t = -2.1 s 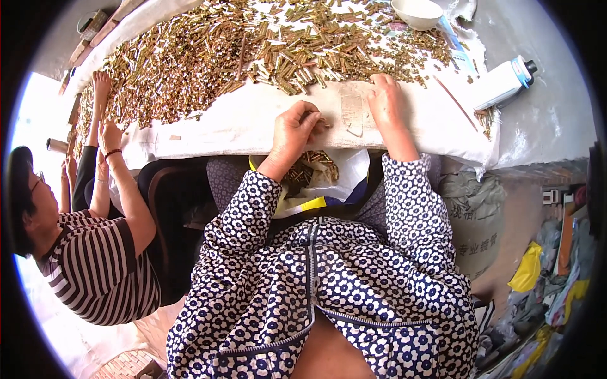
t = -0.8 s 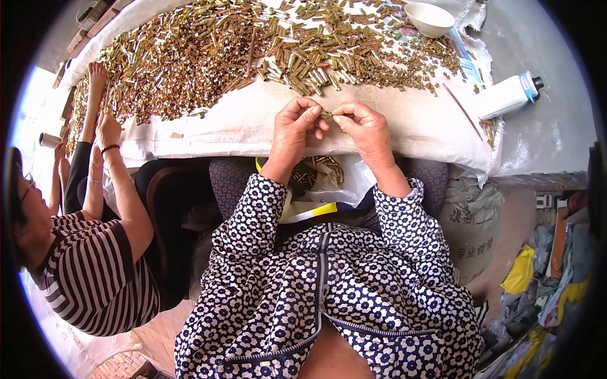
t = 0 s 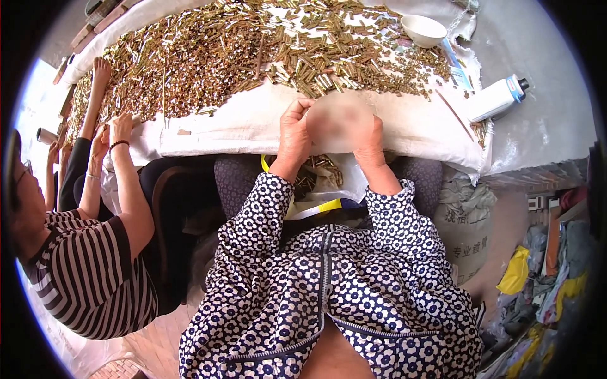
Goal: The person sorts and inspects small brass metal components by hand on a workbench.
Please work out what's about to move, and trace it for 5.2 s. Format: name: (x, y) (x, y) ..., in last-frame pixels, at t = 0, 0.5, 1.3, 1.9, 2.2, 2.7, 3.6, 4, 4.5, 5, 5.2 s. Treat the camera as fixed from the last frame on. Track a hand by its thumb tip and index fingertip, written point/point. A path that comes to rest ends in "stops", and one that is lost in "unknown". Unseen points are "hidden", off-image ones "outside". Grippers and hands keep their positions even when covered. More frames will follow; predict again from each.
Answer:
left hand: (316, 106)/(319, 106) (318, 109)/(319, 109) (312, 116)/(313, 115) (323, 124)/(324, 124) (311, 110)/(313, 107) (314, 88)/(314, 84) (311, 118)/(315, 117) (314, 120)/(317, 121) (332, 133)/(334, 132) (336, 152)/(335, 147) (332, 116)/(332, 112)
right hand: (337, 114)/(336, 114) (336, 118)/(334, 114) (331, 125)/(330, 123) (347, 130)/(345, 124) (353, 132)/(352, 127) (360, 132)/(359, 126) (334, 131)/(332, 126) (334, 133)/(333, 128) (345, 137)/(342, 132) (381, 104)/(383, 94) (378, 100)/(378, 92)

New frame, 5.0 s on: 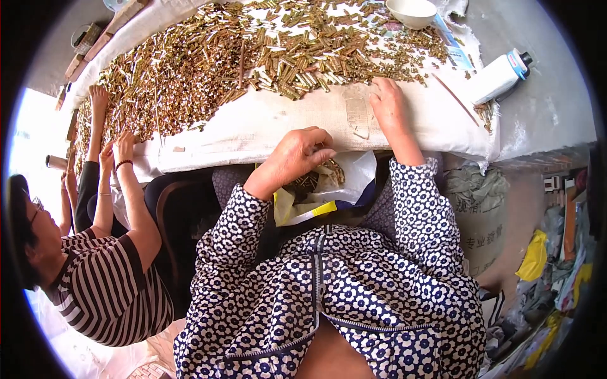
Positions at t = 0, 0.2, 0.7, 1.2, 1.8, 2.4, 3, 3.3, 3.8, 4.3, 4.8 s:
small brass tube: hidden hidden hidden hidden hidden hidden hidden (282, 104) (301, 119) (313, 124) (316, 122)
left hand: (327, 150)/(326, 144) (320, 113)/(320, 109) (319, 99)/(324, 94) (314, 123)/(314, 117) (316, 121)/(316, 121) (332, 134)/(338, 127) (278, 100)/(284, 93) (291, 110)/(293, 104) (299, 116)/(302, 113) (303, 118)/(306, 118) (304, 117)/(307, 120)
right hand: (375, 94)/(375, 83) (372, 90)/(371, 81) (365, 93)/(363, 91) (332, 118)/(330, 115) (332, 124)/(331, 122) (390, 88)/(391, 79) (374, 96)/(372, 92) (362, 103)/(361, 100) (354, 115)/(349, 111) (327, 125)/(326, 121) (327, 128)/(327, 124)

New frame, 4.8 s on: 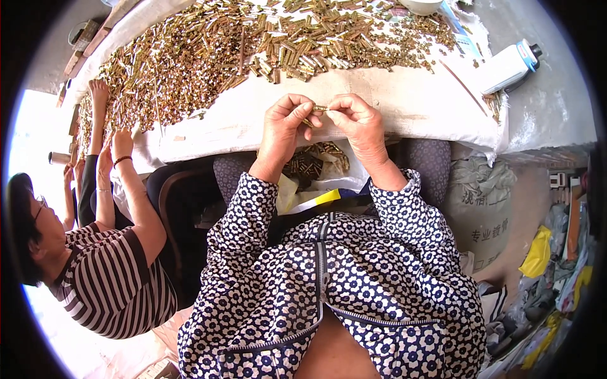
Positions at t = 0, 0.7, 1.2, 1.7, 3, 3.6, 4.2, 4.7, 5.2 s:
left hand: (307, 103)/(311, 105) (332, 116)/(331, 114) (325, 105)/(326, 105) (311, 103)/(311, 104) (315, 112)/(316, 111) (303, 113)/(306, 118) (292, 80)/(295, 77) (303, 100)/(306, 97) (308, 105)/(311, 102)
right hand: (332, 114)/(332, 110) (368, 96)/(366, 91) (390, 70)/(390, 67) (351, 97)/(348, 90) (331, 116)/(330, 112) (345, 108)/(340, 104) (353, 107)/(349, 104) (332, 115)/(331, 111) (331, 116)/(330, 111)

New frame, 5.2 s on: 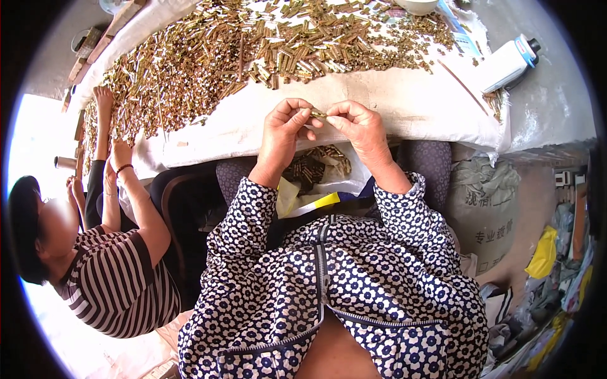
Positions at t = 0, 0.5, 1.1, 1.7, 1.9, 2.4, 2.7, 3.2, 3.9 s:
left hand: (307, 109)/(310, 106) (330, 124)/(333, 119) (297, 87)/(300, 82) (301, 86)/(306, 83) (308, 99)/(309, 94) (313, 118)/(314, 112) (312, 117)/(311, 114) (321, 120)/(319, 118) (326, 133)/(327, 128)
right hand: (330, 120)/(329, 115) (344, 122)/(343, 120) (395, 81)/(397, 69) (380, 81)/(379, 76) (371, 92)/(367, 88) (333, 113)/(330, 108) (330, 116)/(326, 112) (331, 121)/(329, 116) (367, 89)/(369, 83)

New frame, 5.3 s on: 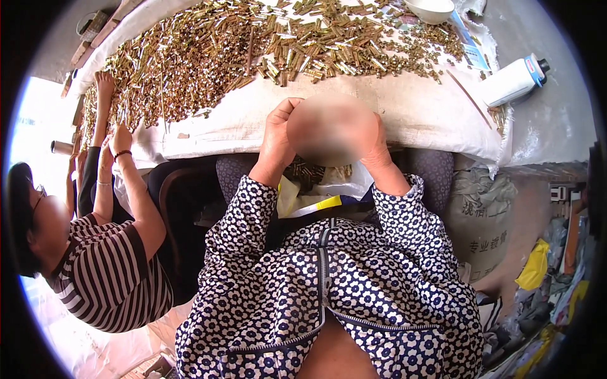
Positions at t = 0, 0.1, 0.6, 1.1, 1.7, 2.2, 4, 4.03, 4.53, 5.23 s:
left hand: (307, 106)/(311, 106) (307, 107)/(311, 106) (312, 106)/(315, 107) (332, 121)/(336, 119) (306, 79)/(310, 78) (304, 93)/(306, 90) (325, 122)/(326, 119) (327, 123)/(329, 120) (325, 139)/(321, 129) (311, 80)/(309, 76)
right hand: (329, 120)/(329, 114) (331, 120)/(329, 114) (334, 120)/(332, 114) (375, 90)/(375, 80) (375, 87)/(376, 85) (338, 107)/(337, 102) (339, 127)/(337, 122) (340, 126)/(338, 121) (335, 99)/(327, 86) (342, 99)/(337, 96)

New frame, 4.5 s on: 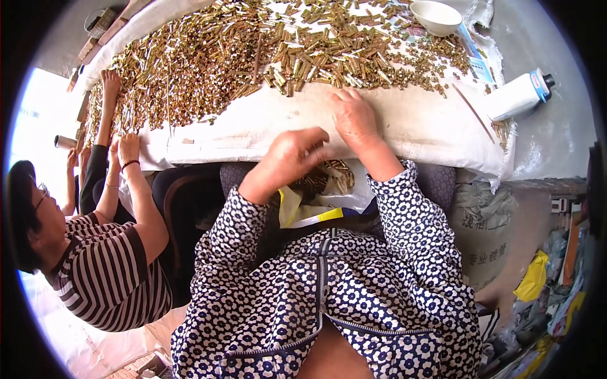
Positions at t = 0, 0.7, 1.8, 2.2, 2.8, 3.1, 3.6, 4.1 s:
left hand: (328, 150)/(324, 140) (315, 91)/(314, 86) (317, 118)/(319, 120) (323, 121)/(324, 122) (335, 132)/(337, 130) (319, 114)/(325, 115) (313, 79)/(316, 77) (316, 102)/(317, 101)
right hand: (339, 110)/(331, 97) (346, 110)/(341, 107) (341, 129)/(339, 123) (342, 132)/(341, 128) (390, 108)/(393, 98) (392, 97)/(392, 87) (383, 109)/(381, 103) (376, 110)/(376, 104)

